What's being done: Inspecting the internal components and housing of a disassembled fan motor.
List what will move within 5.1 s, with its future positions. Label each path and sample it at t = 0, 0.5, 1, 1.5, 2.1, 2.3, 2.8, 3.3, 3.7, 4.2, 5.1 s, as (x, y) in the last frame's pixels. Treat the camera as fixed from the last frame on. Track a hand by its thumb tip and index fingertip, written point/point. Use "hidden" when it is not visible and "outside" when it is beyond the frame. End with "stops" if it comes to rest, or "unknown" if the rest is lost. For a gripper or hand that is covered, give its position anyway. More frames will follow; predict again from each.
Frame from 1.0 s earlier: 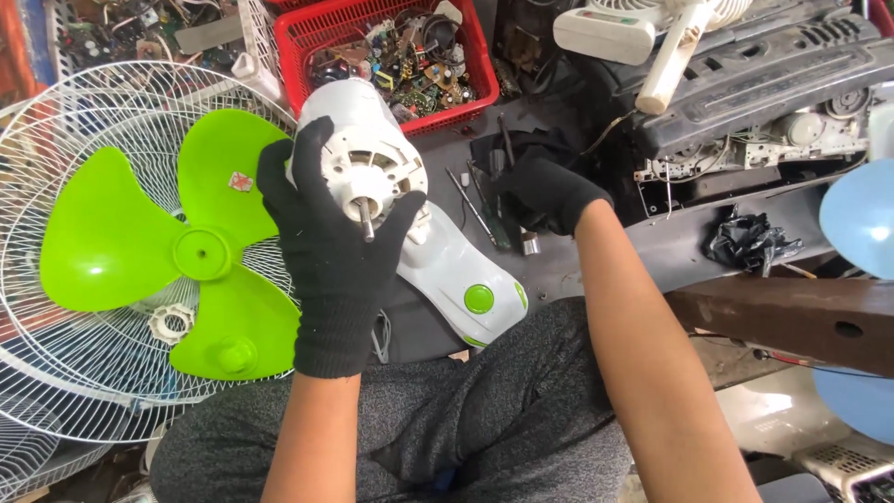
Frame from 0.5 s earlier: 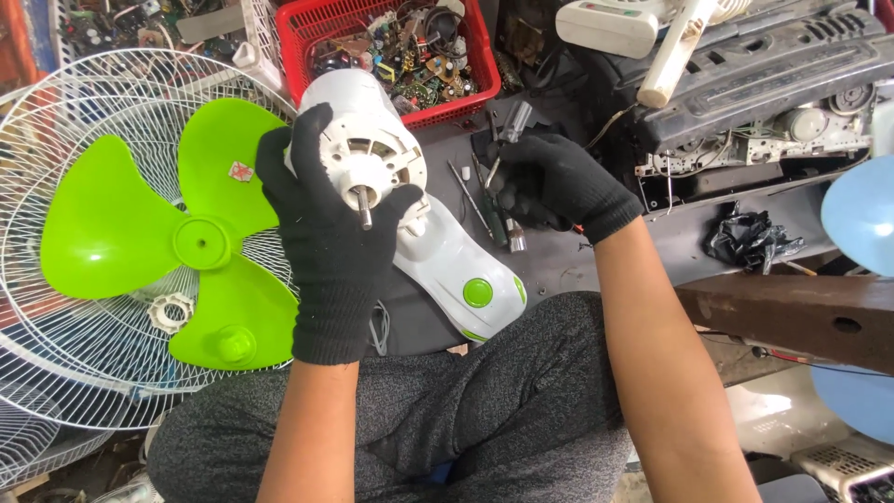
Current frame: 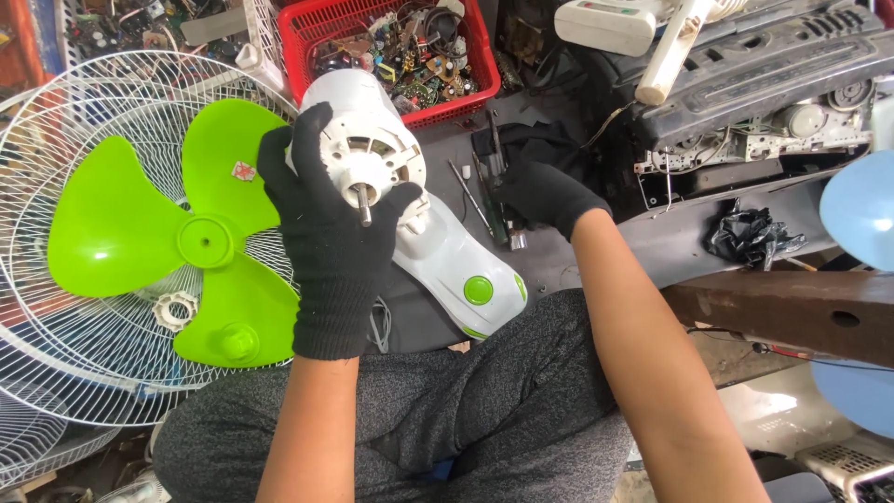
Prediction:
white fan motor with base: (380, 168) (380, 166) (375, 168) (371, 172) (367, 171) (369, 171) (372, 166) (371, 170) (371, 170) (373, 170) (361, 176)
left hand: (412, 192)/(326, 113) (411, 192)/(322, 113) (406, 202)/(317, 115) (413, 202)/(319, 119) (404, 210)/(316, 118) (403, 214)/(316, 119) (407, 209)/(318, 117) (419, 203)/(318, 119) (420, 195)/(322, 119) (422, 197)/(325, 123) (345, 240)/(342, 224)
right hand: (513, 200)/(512, 202) (517, 209)/(529, 206) (504, 193)/(513, 191) (500, 174)/(504, 179) (433, 174)/(415, 164) (442, 175)/(420, 155) (438, 174)/(421, 172) (444, 166)/(425, 177) (437, 165)/(418, 167) (439, 164)/(420, 174) (406, 176)/(423, 203)

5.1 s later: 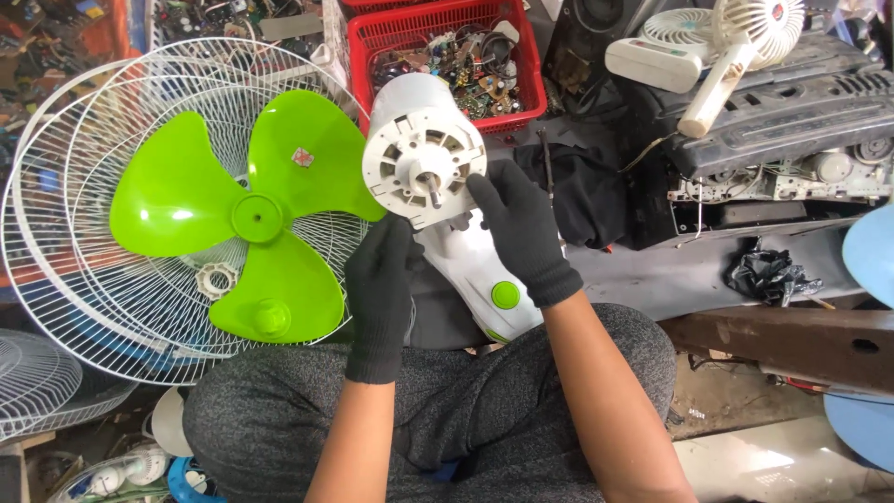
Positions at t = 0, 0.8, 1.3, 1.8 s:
left hand: (404, 224)/(401, 211) (408, 213)/(416, 223) (407, 213)/(407, 220) (453, 189)/(346, 137)
right hand: (472, 173)/(481, 200) (469, 175)/(472, 204) (479, 194)/(474, 199) (519, 165)/(524, 115)

